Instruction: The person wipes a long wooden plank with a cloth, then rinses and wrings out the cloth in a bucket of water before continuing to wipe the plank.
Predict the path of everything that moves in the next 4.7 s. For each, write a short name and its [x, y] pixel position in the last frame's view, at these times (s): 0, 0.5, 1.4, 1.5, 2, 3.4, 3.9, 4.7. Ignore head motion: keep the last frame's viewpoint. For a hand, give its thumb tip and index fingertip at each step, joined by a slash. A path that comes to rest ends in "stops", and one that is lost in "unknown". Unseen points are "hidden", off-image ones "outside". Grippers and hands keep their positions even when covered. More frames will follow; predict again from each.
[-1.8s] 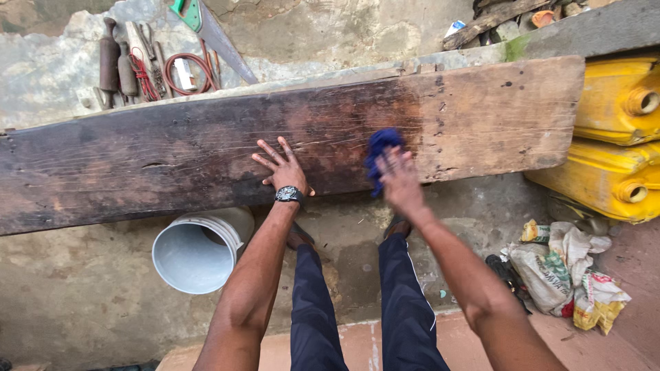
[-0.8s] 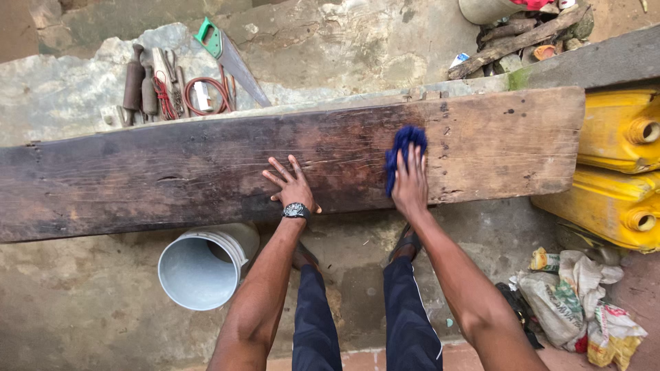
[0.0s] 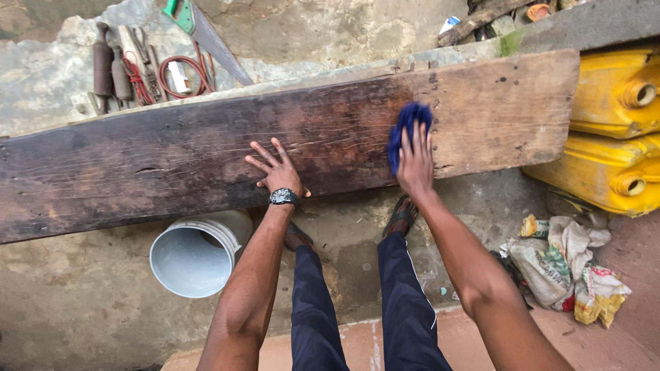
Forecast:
dark blue cloth: [409, 132] [350, 150] [329, 165] [343, 165] [266, 154] [233, 120] [198, 191] [242, 182]
left hand: [312, 192]/[272, 138] [312, 193]/[272, 138] [312, 192]/[275, 137] [299, 192]/[272, 140] [248, 199]/[192, 164] [202, 209]/[151, 171] [183, 208]/[163, 174] [193, 204]/[156, 173]
right hand: [401, 151]/[405, 129] [363, 174]/[349, 155] [347, 187]/[329, 173] [361, 184]/[344, 172] [281, 183]/[264, 166] [235, 147]/[226, 129] [228, 208]/[209, 201] [261, 200]/[246, 190]

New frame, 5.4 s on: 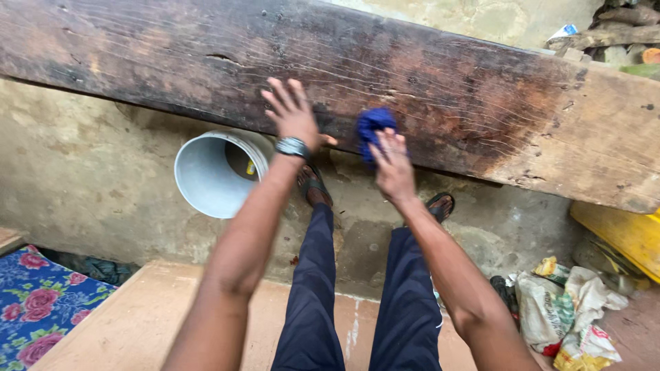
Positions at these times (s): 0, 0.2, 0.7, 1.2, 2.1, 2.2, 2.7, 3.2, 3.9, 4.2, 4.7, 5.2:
dark blue cloth: [375, 130] [427, 122] [368, 95] [415, 71] [321, 129] [334, 130] [266, 89] [311, 101] [319, 126] [315, 94] [389, 117] [370, 119]
left hand: [336, 141]/[289, 79] [363, 155]/[329, 92] [354, 152]/[328, 93] [345, 136]/[328, 91] [343, 149]/[323, 129] [323, 141]/[302, 119] [251, 156]/[221, 109] [244, 153]/[226, 112] [241, 146]/[226, 112] [262, 160]/[221, 111] [304, 157]/[245, 121] [351, 136]/[339, 107]
right hand: [383, 158]/[373, 142] [423, 149]/[420, 126] [364, 133]/[358, 109] [395, 105]/[402, 81] [335, 163]/[325, 143] [354, 152]/[341, 137] [278, 121]/[259, 102] [325, 111]/[309, 86] [332, 140]/[304, 135] [313, 114]/[299, 95] [387, 134]/[376, 118] [372, 148]/[358, 127]

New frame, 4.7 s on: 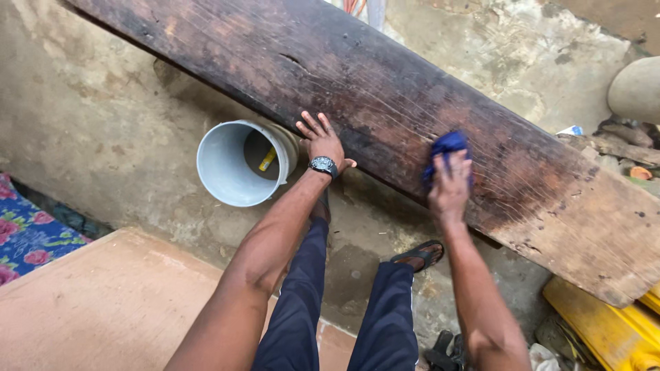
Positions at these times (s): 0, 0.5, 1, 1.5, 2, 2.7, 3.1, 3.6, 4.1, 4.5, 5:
dark blue cloth: [449, 157] [431, 153] [501, 153] [482, 201] [523, 166] [560, 210] [541, 196] [597, 170] [561, 182] [569, 166] [588, 162]
left hand: [355, 164]/[318, 113] [403, 162]/[402, 133] [404, 161]/[405, 132] [404, 157]/[404, 128] [411, 185]/[412, 124] [419, 186]/[418, 124] [489, 180]/[522, 143] [496, 179]/[528, 142] [492, 195]/[537, 140] [485, 193]/[529, 140] [490, 193]/[535, 138]
right hand: [440, 171]/[437, 154] [421, 179]/[417, 155] [481, 166]/[492, 147] [469, 218]/[472, 200] [499, 176]/[513, 157] [537, 213]/[551, 199] [521, 216]/[526, 192] [574, 172]/[596, 156] [551, 201]/[557, 179] [543, 180]/[555, 162] [563, 174]/[582, 156]

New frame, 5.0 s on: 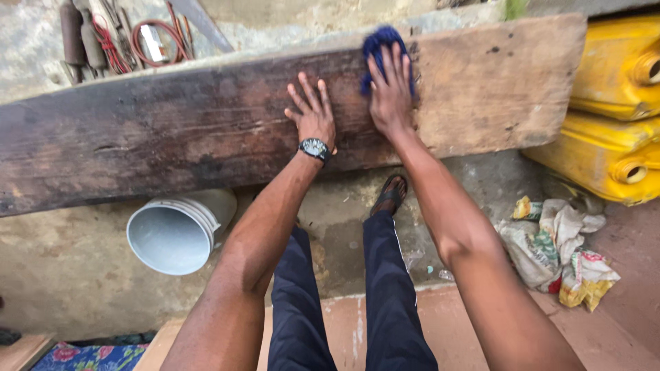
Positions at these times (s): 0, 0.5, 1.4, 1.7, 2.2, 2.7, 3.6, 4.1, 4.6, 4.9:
dark blue cloth: [385, 58] [385, 136] [363, 80] [285, 92] [330, 100] [296, 169] [359, 135] [305, 128] [384, 73] [310, 77]
left hand: [333, 148]/[318, 80] [334, 150]/[318, 80] [274, 175]/[231, 117] [270, 178]/[229, 120] [268, 175]/[226, 117] [268, 177]/[228, 121] [271, 176]/[229, 117] [295, 161]/[234, 118] [296, 166]/[239, 115] [295, 167]/[239, 115]
right hand: [376, 83]/[373, 58] [388, 161]/[375, 142] [347, 103]/[348, 80] [281, 113]/[268, 92] [311, 124]/[316, 102] [311, 193]/[286, 178] [361, 161]/[352, 143] [310, 156]/[295, 138] [372, 98]/[373, 76] [308, 108]/[297, 85]

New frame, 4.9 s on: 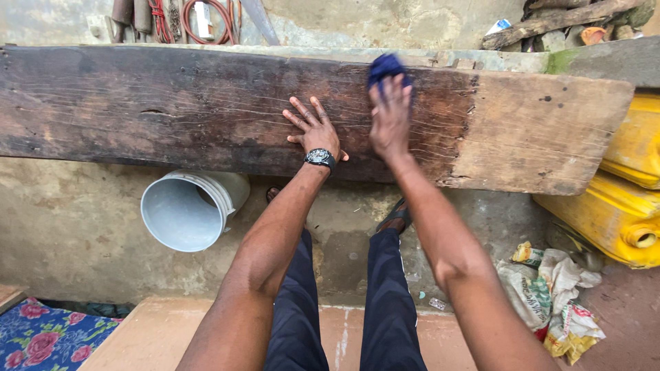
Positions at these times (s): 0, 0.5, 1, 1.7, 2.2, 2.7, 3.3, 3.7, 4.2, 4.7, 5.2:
dark blue cloth: [387, 76] [403, 97] [313, 157] [327, 249] [247, 361] outside outside outside outside outside outside
left hand: [348, 158]/[309, 98] [346, 158]/[311, 98] [294, 158]/[278, 120] [236, 267]/[241, 247] outside outside outside outside outside outside outside
right hand: [376, 105]/[373, 81] [386, 119]/[384, 99] [309, 191]/[292, 175] [333, 261]/[328, 252] outside outside outside outside outside outside outside

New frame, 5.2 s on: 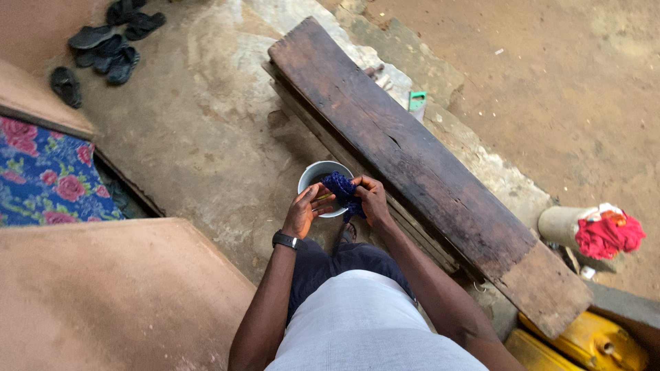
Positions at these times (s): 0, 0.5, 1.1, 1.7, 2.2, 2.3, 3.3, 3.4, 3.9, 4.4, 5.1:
dark blue cloth: [343, 193] [345, 148] [313, 131] [295, 113] [286, 123] [289, 128] [309, 157] [309, 157] [309, 157] [311, 157] hidden
pale gray plastic bucket: [326, 188] [326, 188] [326, 188] [326, 188] [326, 188] [326, 188] [326, 188] [326, 188] [308, 153] stops
left hand: [313, 188]/[324, 185] [317, 123]/[329, 129] [304, 75]/[316, 91] [289, 41]/[296, 61] [295, 94]/[296, 106] [300, 103]/[300, 114] [308, 153]/[309, 151] [308, 151]/[311, 152] [308, 151]/[314, 154] [316, 154]/[318, 153] [314, 153]/[317, 154]
right hand: [354, 190]/[350, 188] [355, 144]/[352, 140] [319, 131]/[319, 126] [298, 113]/[302, 107] [282, 120]/[289, 119] [286, 123]/[292, 124] [314, 159]/[318, 161] [315, 161]/[320, 164] [318, 171]/[321, 171] [309, 157]/[308, 160] [296, 147]/[296, 149]

